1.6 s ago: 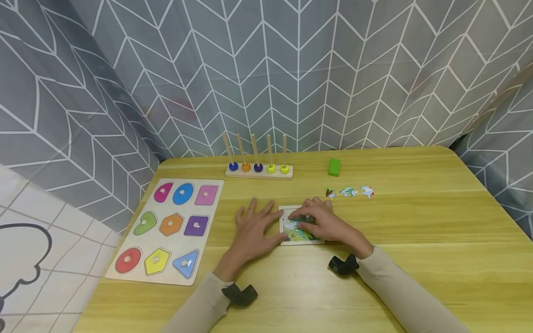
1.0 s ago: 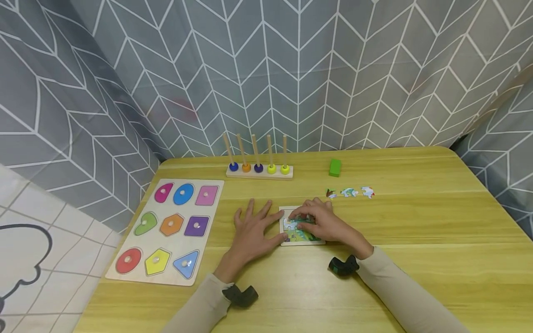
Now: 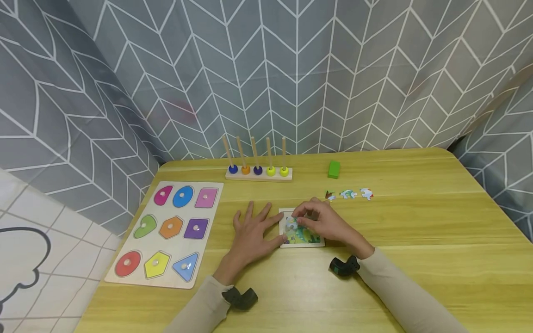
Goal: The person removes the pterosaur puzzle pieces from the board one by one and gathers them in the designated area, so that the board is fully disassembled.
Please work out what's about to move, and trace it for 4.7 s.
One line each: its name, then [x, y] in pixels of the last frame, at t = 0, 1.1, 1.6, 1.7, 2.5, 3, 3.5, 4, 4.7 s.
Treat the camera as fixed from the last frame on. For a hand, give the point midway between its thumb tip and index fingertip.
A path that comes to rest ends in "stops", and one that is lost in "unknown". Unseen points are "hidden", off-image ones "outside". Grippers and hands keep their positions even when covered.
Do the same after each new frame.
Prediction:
pale blue and white puzzle piece: [291, 223] [331, 210] [332, 211] [332, 211] hidden hidden hidden hidden hidden
right hand: [293, 220] [333, 208] [333, 213] [333, 214] [305, 224] [298, 229] [298, 229] [298, 228] [299, 225]

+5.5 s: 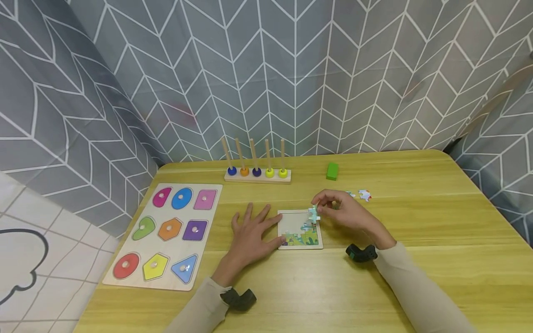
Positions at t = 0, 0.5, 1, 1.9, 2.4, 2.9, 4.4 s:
teal pterosaur body puzzle piece: [314, 215] [342, 211] [352, 212] stops
right hand: [314, 208] [341, 204] [350, 206] [343, 208] [316, 222] [306, 232] [306, 231]

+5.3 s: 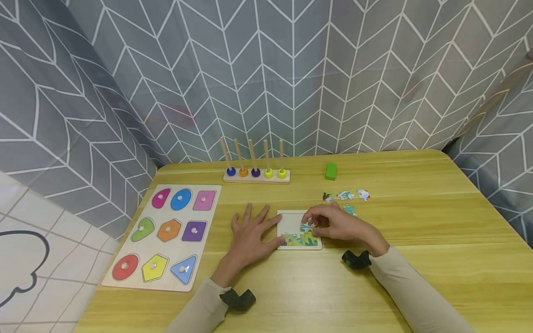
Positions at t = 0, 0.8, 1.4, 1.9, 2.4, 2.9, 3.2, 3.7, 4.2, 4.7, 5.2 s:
blue puzzle piece with red spot: [308, 226] [308, 225] [345, 204] [365, 207] [367, 211] stops
right hand: [305, 231] [306, 229] [343, 206] [363, 209] [364, 212] [356, 209] [333, 213] [300, 229] [287, 238] stops

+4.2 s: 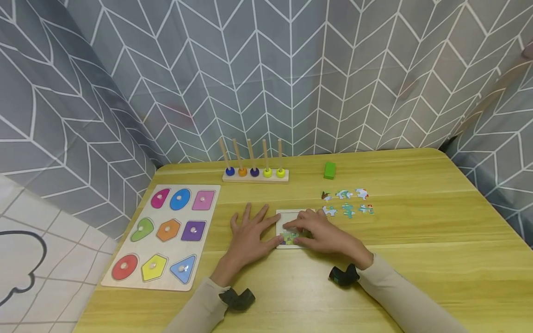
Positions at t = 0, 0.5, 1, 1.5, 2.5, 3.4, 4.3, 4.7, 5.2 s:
green and purple corner puzzle piece: [286, 238] [286, 238] [287, 238] [286, 238] [331, 225] [332, 227] hidden hidden hidden
right hand: [286, 236] [285, 238] [285, 237] [285, 233] [330, 221] [329, 232] [299, 239] stops

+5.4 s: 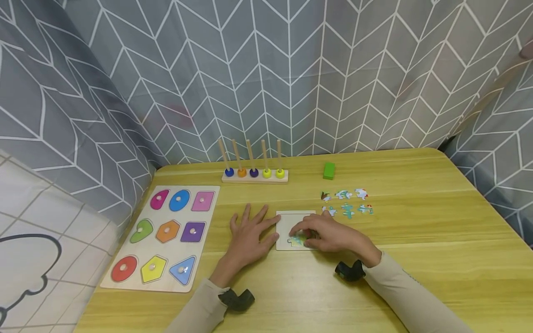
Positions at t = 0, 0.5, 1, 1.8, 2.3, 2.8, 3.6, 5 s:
green and teal edge puzzle piece: [297, 240] [297, 240] [297, 241] [314, 225] [338, 224] [350, 227] [351, 230] hidden
right hand: [296, 242] [295, 241] [293, 239] [312, 221] [337, 220] [348, 225] [349, 234] [306, 243]

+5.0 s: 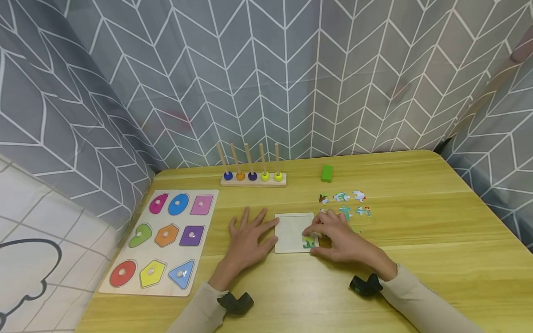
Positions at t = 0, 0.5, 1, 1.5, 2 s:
green leafy corner puzzle piece: [308, 241] [308, 241] [308, 241] [348, 228] hidden
right hand: [304, 245] [306, 244] [309, 237] [347, 224] unknown

